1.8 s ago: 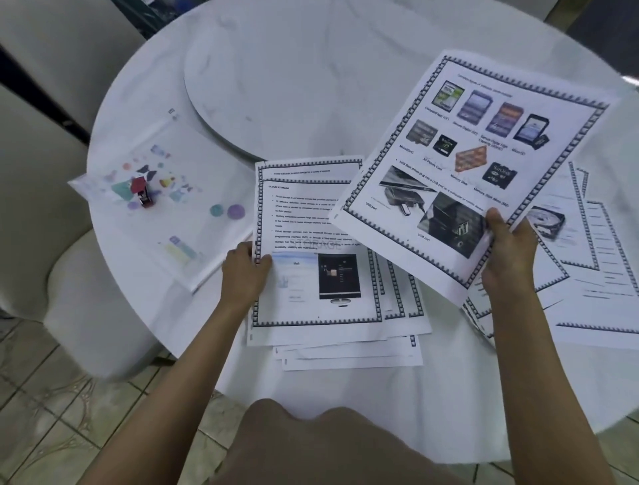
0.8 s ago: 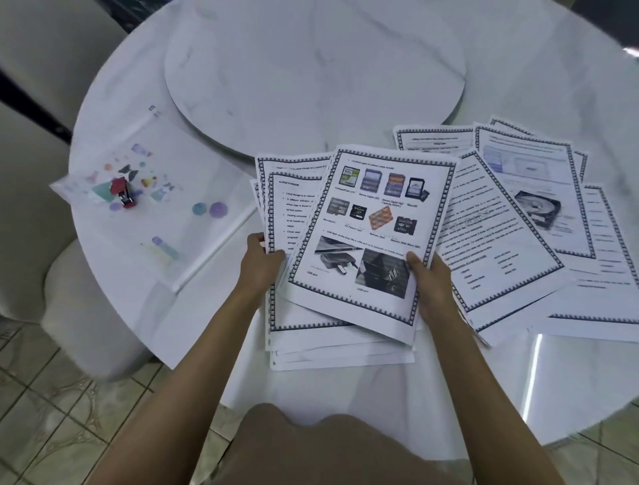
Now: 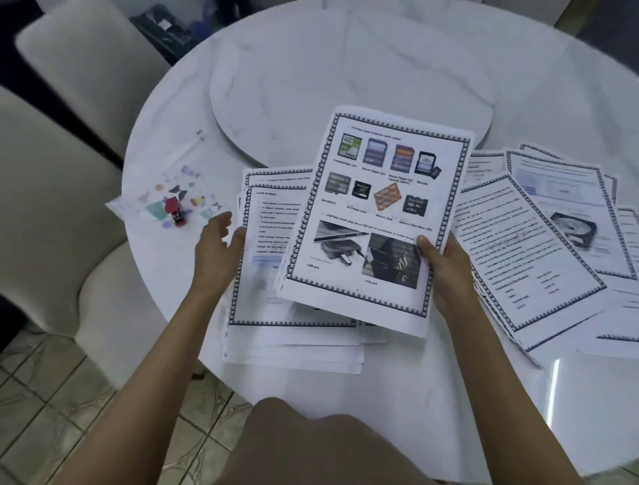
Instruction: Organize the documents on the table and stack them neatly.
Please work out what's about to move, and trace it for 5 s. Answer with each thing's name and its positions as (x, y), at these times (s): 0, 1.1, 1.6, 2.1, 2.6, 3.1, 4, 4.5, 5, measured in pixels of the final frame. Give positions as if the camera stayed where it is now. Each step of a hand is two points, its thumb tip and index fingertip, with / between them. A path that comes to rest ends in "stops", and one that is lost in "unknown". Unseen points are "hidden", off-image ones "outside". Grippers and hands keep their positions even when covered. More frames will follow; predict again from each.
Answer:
stack of printed pages: (280, 275) (291, 281) (291, 281) (291, 281) (291, 281) (293, 271) (310, 250) (330, 174) (335, 190)
sheet with memory card pictures: (377, 215) (301, 246) (326, 258) (326, 258) (326, 258) hidden hidden hidden hidden
half-filled bordered text sheet: hidden (178, 190) (250, 161) (261, 220) (249, 253) (288, 247) hidden hidden hidden
left hand: (240, 226)/(230, 212) (169, 164)/(172, 175) (245, 111)/(251, 121) (232, 222)/(238, 227) (188, 261)/(189, 254) (238, 259)/(231, 244) (270, 224)/(270, 204) (275, 199)/(266, 178) (284, 213)/(266, 185)
right hand: (417, 235)/(415, 224) (346, 247)/(348, 249) (366, 240)/(369, 234) (392, 230)/(382, 231) (368, 246)/(365, 244) (373, 245)/(383, 250) (369, 236)/(370, 229) (398, 206)/(407, 190) (395, 216)/(396, 208)

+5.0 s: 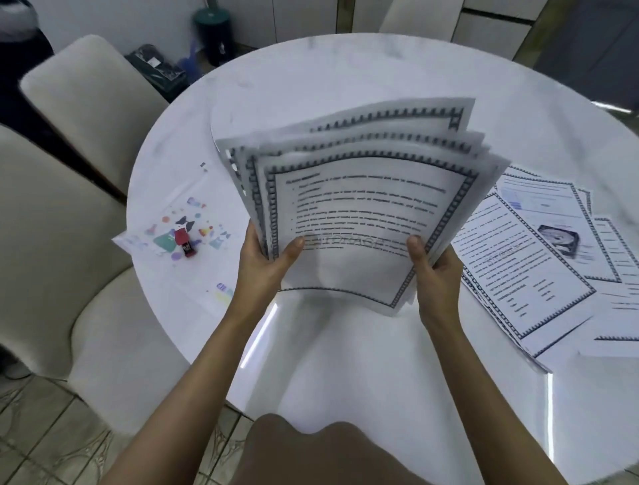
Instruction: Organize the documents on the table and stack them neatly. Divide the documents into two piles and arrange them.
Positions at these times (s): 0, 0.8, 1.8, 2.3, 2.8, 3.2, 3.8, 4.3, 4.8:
stack of printed pages: (357, 215) (360, 234) (328, 259) (311, 291) (309, 291) (302, 293) stops
text sheet with two-column list: (514, 265) (514, 265) (514, 265) (514, 265) (514, 265) (514, 265) (514, 265) (497, 265) (497, 267)
left hand: (305, 238)/(285, 212) (301, 256)/(294, 239) (272, 293)/(266, 290) (251, 315)/(243, 301) (260, 323)/(248, 303) (371, 318)/(368, 293) (409, 310)/(411, 290) (458, 288)/(445, 275) (491, 288)/(462, 284)
right hand: (408, 236)/(409, 228) (408, 252)/(405, 247) (368, 284)/(366, 275) (394, 300)/(389, 293) (456, 313)/(449, 304) (509, 312)/(503, 305) (570, 308)/(563, 298) (577, 273)/(574, 262) (566, 274)/(563, 258)

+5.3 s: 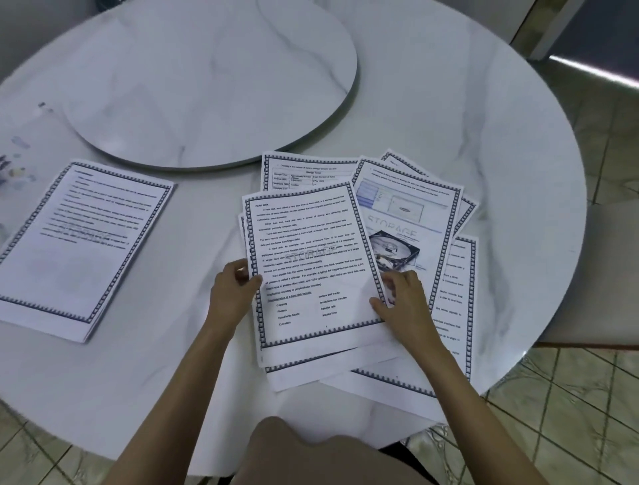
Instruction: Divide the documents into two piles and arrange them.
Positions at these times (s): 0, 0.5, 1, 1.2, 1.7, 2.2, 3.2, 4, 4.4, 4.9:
text sheet with two-column list: (315, 268) (340, 263) (348, 258) (345, 258) (255, 281) (251, 292) (249, 288) (254, 262) (255, 272) (235, 289)
sheet with hard drive picture: (404, 225) (404, 225) (404, 225) (404, 225) (404, 225) (404, 225) (426, 252) (392, 244) (340, 248) hidden
left hand: (259, 274)/(252, 260) (277, 261)/(272, 250) (282, 263)/(279, 245) (263, 270)/(264, 255) (190, 281)/(201, 275) (185, 290)/(192, 290) (183, 288)/(192, 285) (178, 272)/(189, 261) (181, 284)/(195, 276) (165, 293)/(176, 285)
right hand: (372, 294)/(381, 271) (402, 271)/(410, 259) (398, 255)/(402, 249) (395, 259)/(398, 249) (305, 288)/(302, 281) (381, 276)/(387, 259) (440, 303)/(485, 300) (424, 291)/(425, 279) (344, 297)/(341, 288) (321, 301)/(313, 297)

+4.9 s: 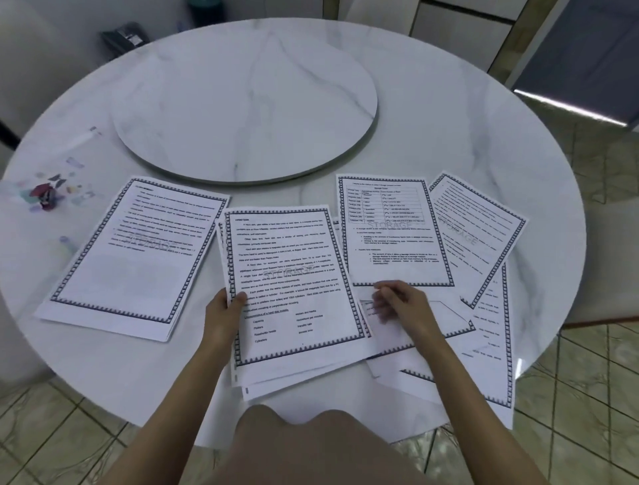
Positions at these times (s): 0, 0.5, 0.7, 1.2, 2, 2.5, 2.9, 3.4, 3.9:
text sheet with two-column list: (292, 290) (294, 293) (293, 294) (294, 295) (296, 297) (250, 340) hidden hidden hidden
sheet with printed table: (392, 233) (390, 231) (393, 233) (406, 229) (379, 238) (298, 274) (287, 289) (290, 292) (285, 294)
bordered text sheet: (474, 235) (474, 235) (474, 235) (474, 235) (474, 235) (474, 235) (474, 235) (449, 240) (439, 239)
left hand: (241, 291)/(247, 285) (247, 296)/(249, 287) (247, 299)/(250, 288) (246, 301)/(250, 288) (246, 299)/(252, 286) (239, 285)/(251, 285) (244, 291)/(248, 283) (243, 293)/(247, 284) (231, 289)/(234, 281)
right hand: (384, 291)/(375, 289) (418, 277)/(457, 264) (422, 278)/(452, 269) (453, 266)/(447, 264) (410, 282)/(403, 280) (372, 295)/(372, 306) (359, 298)/(358, 302) (439, 290)/(445, 278) (459, 299)/(454, 284)

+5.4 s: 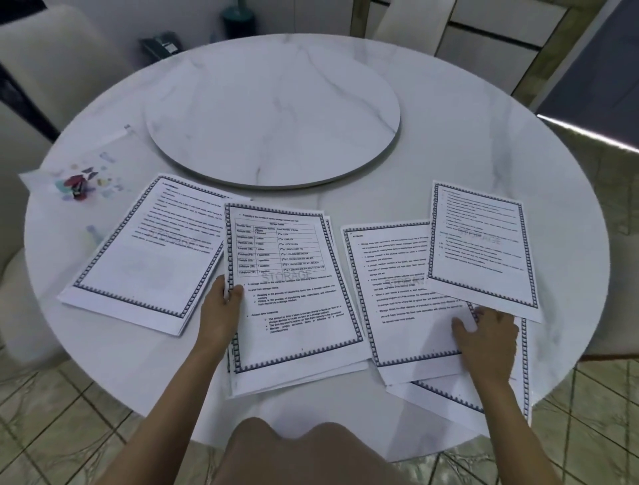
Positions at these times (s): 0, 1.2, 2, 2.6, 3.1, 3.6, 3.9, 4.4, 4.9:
sheet with printed table: (290, 290) (230, 298) (178, 274) hidden hidden hidden hidden hidden hidden
text sheet headed Storage: (409, 295) (274, 285) (176, 294) (220, 294) (228, 289) (265, 286) (278, 282) (270, 278) (298, 273)
bordered text sheet: (481, 247) (481, 247) (481, 247) (481, 247) (481, 247) (436, 248) (438, 245) (439, 245) (446, 239)
left hand: (239, 282)/(233, 271) (174, 287)/(173, 274) (181, 287)/(190, 293) (175, 290)/(182, 274) (182, 285)/(193, 270) (213, 288)/(221, 272) (222, 289)/(228, 270) (224, 303)/(226, 281) (260, 300)/(256, 279)
right hand: (456, 321)/(481, 315) (411, 311)/(411, 313) (309, 305)/(302, 313) (333, 286)/(326, 287) (424, 300)/(431, 291) (471, 283)/(475, 279) (469, 295)/(502, 292) (472, 295)/(505, 287) (477, 292)/(486, 276)

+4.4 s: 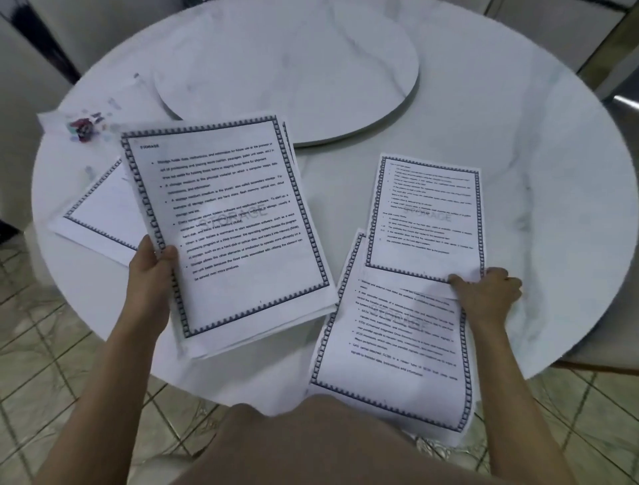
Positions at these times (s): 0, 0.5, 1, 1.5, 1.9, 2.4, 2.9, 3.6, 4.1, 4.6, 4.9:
text sheet headed Storage: (230, 230) (262, 230) (246, 242) (251, 260) (256, 265) (259, 269) (245, 243) (260, 249) (258, 255) (256, 257) (245, 254)
bordered text sheet: (427, 222) (431, 214) (425, 206) (423, 203) (426, 203) (401, 212) (384, 203) (335, 213) (314, 244) (329, 297) hidden
bulleted text sheet: (399, 335) (399, 335) (399, 335) (399, 335) (399, 335) (399, 335) (399, 335) (399, 335) (399, 335) (399, 335) (400, 307)
left hand: (170, 244)/(176, 224) (208, 248)/(210, 228) (194, 260)/(200, 240) (193, 269)/(200, 254) (199, 268)/(208, 258) (201, 270)/(209, 259) (185, 249)/(192, 230) (203, 243)/(214, 233) (204, 247)/(213, 237) (210, 245)/(215, 238) (200, 242)/(204, 236)
right hand: (449, 278)/(489, 275) (451, 274)/(465, 259) (408, 275)/(420, 257) (440, 248)/(481, 243) (439, 252)/(486, 243) (457, 245)/(463, 242) (448, 243)/(443, 234) (369, 278)/(365, 265) (330, 296)/(329, 281) (340, 296)/(332, 286) (430, 305)/(443, 299)

